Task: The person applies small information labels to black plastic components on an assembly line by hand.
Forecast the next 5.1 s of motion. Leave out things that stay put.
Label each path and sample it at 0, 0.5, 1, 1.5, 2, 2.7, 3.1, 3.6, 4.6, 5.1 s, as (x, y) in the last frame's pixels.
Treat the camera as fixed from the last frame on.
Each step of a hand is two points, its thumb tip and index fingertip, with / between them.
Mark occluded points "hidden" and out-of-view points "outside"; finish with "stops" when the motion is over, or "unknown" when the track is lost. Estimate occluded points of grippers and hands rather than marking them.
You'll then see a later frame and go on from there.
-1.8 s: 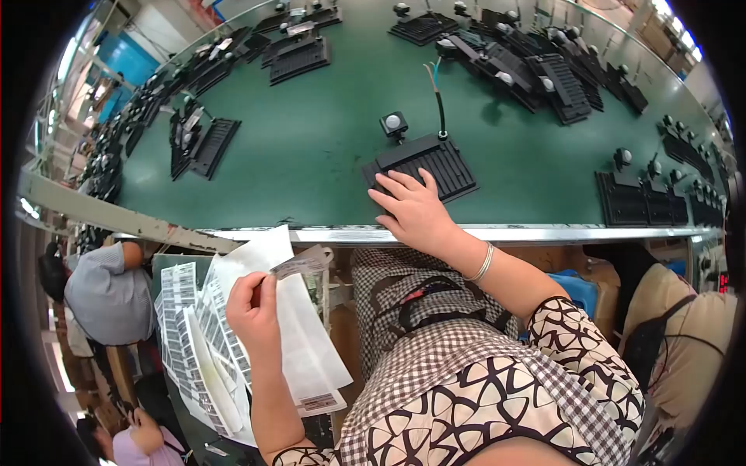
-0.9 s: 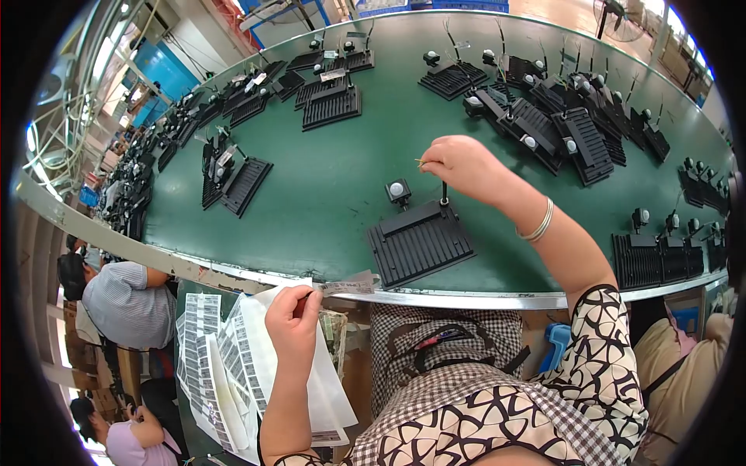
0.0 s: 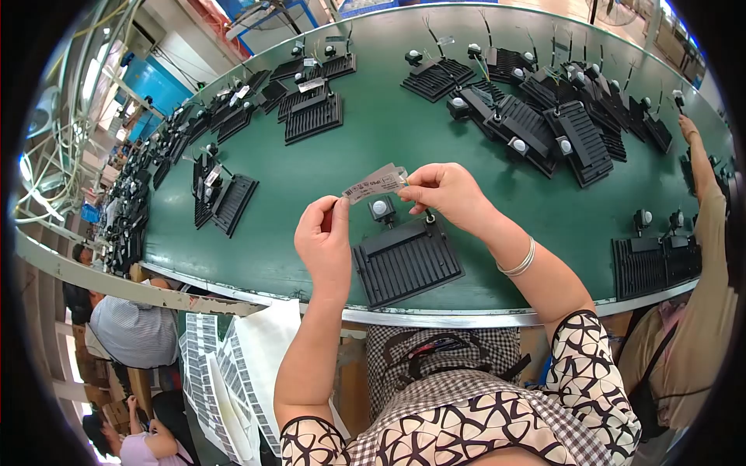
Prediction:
silver printed label: (374, 183) (383, 186) (405, 204) (404, 211) (403, 212) (401, 210) (396, 211) (396, 210) (397, 204) (408, 205)
small red-handled knife: (331, 211) (341, 215) (367, 227) (367, 233) (367, 233) (367, 233) (364, 231) (365, 230) (385, 194) hidden
left hand: (343, 200)/(341, 204) (354, 202)/(348, 206) (380, 216)/(375, 218) (378, 223)/(374, 225) (378, 224)/(372, 227) (376, 226)/(372, 226) (368, 228)/(365, 228) (369, 229)/(369, 227) (375, 197)/(373, 191) (388, 206)/(387, 205)
right hand: (401, 190)/(403, 193) (405, 192)/(405, 188) (424, 208)/(422, 177) (420, 214)/(416, 192) (413, 216)/(409, 204) (415, 210)/(411, 190) (416, 209)/(410, 193) (416, 210)/(409, 199) stops

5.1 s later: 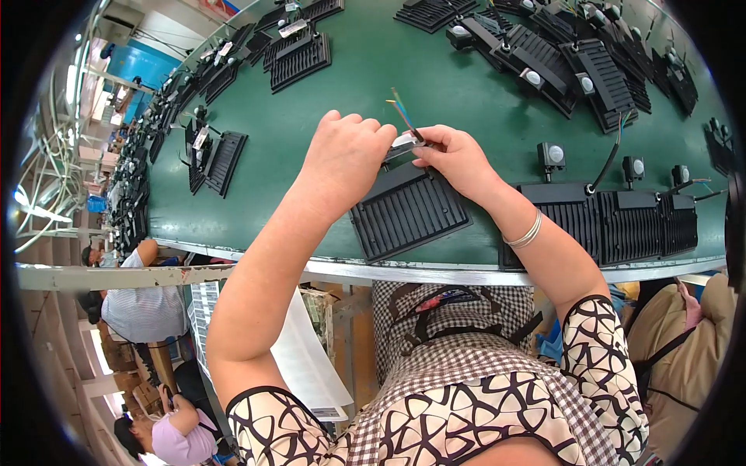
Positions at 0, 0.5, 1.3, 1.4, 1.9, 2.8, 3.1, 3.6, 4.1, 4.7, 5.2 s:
silver printed label: (403, 144) (399, 149) (394, 134) (395, 133) (400, 136) (393, 135) (403, 142) (398, 136) (393, 137) (392, 131) (382, 124)
small red-handled knife: hidden hidden (340, 144) (343, 141) (356, 143) (337, 153) (353, 151) (379, 150) (375, 143) (379, 144) (375, 165)
left hand: (378, 146)/(376, 146) (359, 163)/(363, 161) (361, 143)/(348, 128) (367, 141)/(356, 124) (375, 142)/(372, 141) (354, 144)/(356, 148) (387, 134)/(392, 162) (393, 146)/(388, 165) (389, 138)/(387, 152) (390, 145)/(384, 160) (387, 141)/(392, 153)
right hand: (414, 149)/(407, 138) (413, 156)/(405, 141) (413, 148)/(411, 129) (414, 146)/(411, 128) (411, 144)/(408, 123) (413, 141)/(410, 121) (411, 158)/(409, 128) (427, 115)/(422, 103) (380, 136)/(388, 128) (388, 113)/(401, 109) (386, 110)/(394, 111)

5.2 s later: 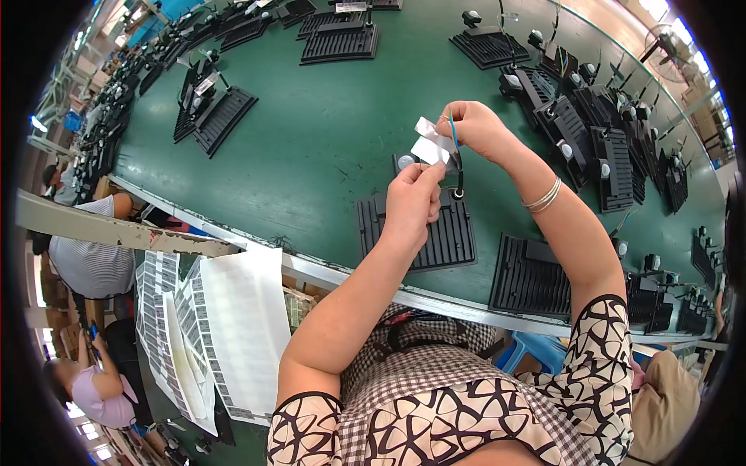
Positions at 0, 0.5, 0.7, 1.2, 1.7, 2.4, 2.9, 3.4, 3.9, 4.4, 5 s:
silver printed label: (432, 143) (472, 181) (505, 116) (520, 265) (462, 282) (376, 379) (401, 346) (382, 370) (343, 340) (385, 370) (382, 361)
small red-handled knife: (417, 181) (408, 203) (405, 213) (440, 300) (402, 348) (340, 382) (333, 346) (356, 355) (309, 339) (326, 349) (342, 359)
left hand: (440, 163)/(436, 175) (421, 202)/(419, 202) (428, 206)/(423, 204) (465, 322)/(472, 267) (438, 365)/(421, 309) (354, 373)/(360, 368) (334, 357)/(343, 342) (355, 363)/(350, 350) (314, 346)/(304, 344) (358, 399)/(349, 398) (356, 358)/(342, 358)
right hand: (438, 130)/(444, 134) (464, 126)/(471, 131) (509, 105)/(507, 113) (537, 248)/(532, 254) (483, 256)/(474, 256) (424, 388)/(387, 399) (407, 350)/(409, 347) (393, 374)/(397, 371) (443, 312)/(440, 286) (405, 312)/(363, 315) (402, 326)/(361, 333)

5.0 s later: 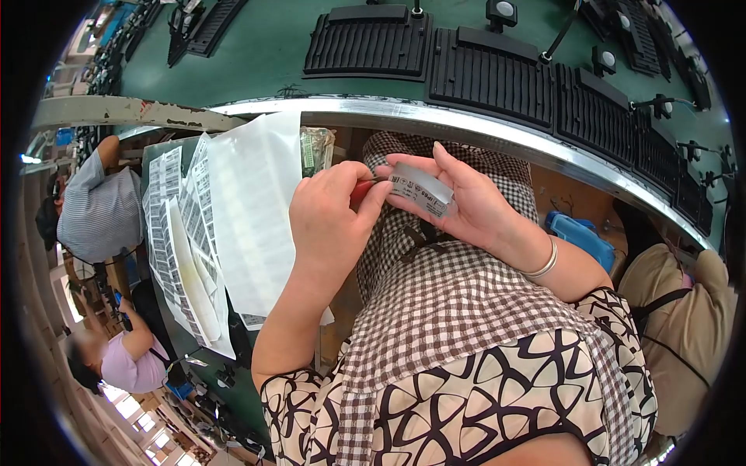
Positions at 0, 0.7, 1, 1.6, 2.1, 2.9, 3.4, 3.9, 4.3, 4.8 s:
silver printed label: (421, 190) (422, 188) (422, 190) (390, 131) (352, 35) outside outside outside outside outside
small red-handled knife: (366, 188) (369, 181) (370, 180) (334, 154) (295, 71) outside outside outside (332, 2) (331, 2)
left hand: (386, 185)/(366, 186) (386, 180)/(368, 175) (388, 179)/(370, 179) (353, 147)/(353, 148) (310, 58)/(312, 61) outside outside outside outside/(344, 2) outside/(344, 1)
right hand: (439, 142)/(388, 159) (434, 144)/(387, 165) (435, 144)/(386, 166) (465, 106)/(416, 118) outside outside outside outside outside outside

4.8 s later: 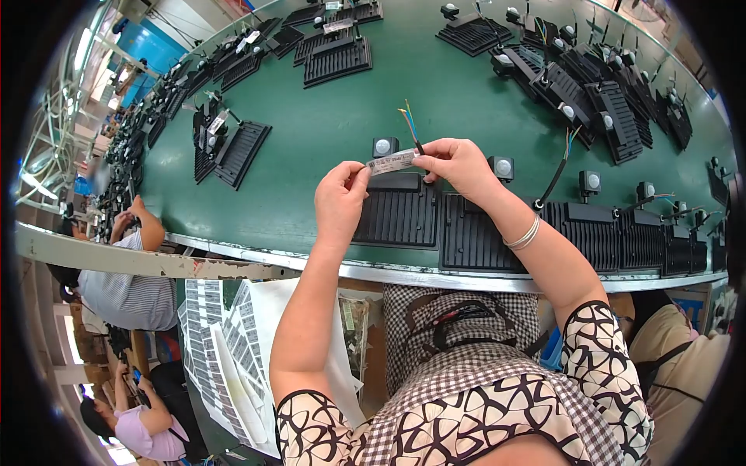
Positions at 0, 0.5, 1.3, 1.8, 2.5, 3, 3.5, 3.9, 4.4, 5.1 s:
black floodlight with sensor and cable: (395, 212) (395, 212) (395, 212) (370, 198) (274, 161) stops
silver printed label: (392, 162) (390, 161) (401, 155) (405, 120) hidden hidden hidden hidden hidden hidden
small red-handled knife: (354, 177) (357, 174) (365, 151) (312, 259) (260, 389) (292, 408) hidden hidden hidden (241, 329)
blank white backing sheet: (277, 332) (277, 332) (277, 332) (277, 332) (277, 332) (307, 338) outside outside hidden hidden
sheet of printed labels: hidden hidden hidden hidden (300, 442) (300, 442) (301, 435) (301, 415) (301, 406) (297, 380)
left hand: (367, 169)/(365, 174) (363, 165)/(359, 170) (382, 151)/(376, 153) (394, 234)/(381, 197) (261, 394)/(260, 386) (292, 411)/(280, 408) outside outside (287, 440)/(284, 433) (240, 332)/(237, 334)
right hand: (415, 160)/(415, 157) (414, 157)/(414, 156) (424, 151)/(427, 151) (417, 157)/(421, 140) (326, 402)/(295, 391) (322, 399)/(282, 384) (306, 391)/(281, 384) (318, 393)/(287, 373) (315, 416)/(296, 392) (273, 366)/(252, 340)

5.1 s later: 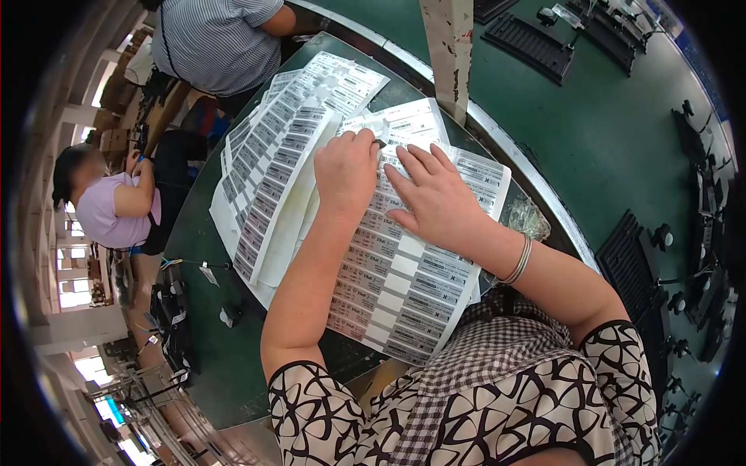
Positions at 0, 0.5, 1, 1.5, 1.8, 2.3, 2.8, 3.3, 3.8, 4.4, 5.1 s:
small red-handled knife: (380, 143) (378, 143) (374, 139) (386, 141) (412, 167) (467, 225) (525, 296) (518, 278) (517, 271) (517, 270) (529, 242)
sheet of printed labels: (410, 250) (410, 251) (410, 249) (411, 248) (407, 260) (426, 250) stops
silver printed label: (449, 160) (449, 160) (449, 160) (448, 157) (660, 183) (569, 289) (549, 311) (552, 298) (549, 298) (549, 298) (574, 257)
left hand: (375, 146)/(369, 145) (373, 144)/(366, 144) (375, 141)/(368, 138) (393, 141)/(377, 141) (629, 97)/(604, 94) (541, 311)/(540, 312) (532, 303)/(525, 298) (532, 283)/(524, 273) (529, 277)/(520, 266) (530, 274)/(522, 265) (546, 244)/(542, 242)
right hand: (392, 213)/(392, 166) (391, 212)/(392, 165) (386, 212)/(385, 172) (384, 228)/(384, 195) (384, 224)/(386, 194) (571, 232)/(516, 233) (581, 264)/(530, 257) (581, 262)/(541, 250) (582, 264)/(541, 252) (581, 265)/(537, 258) (622, 276)/(594, 252)

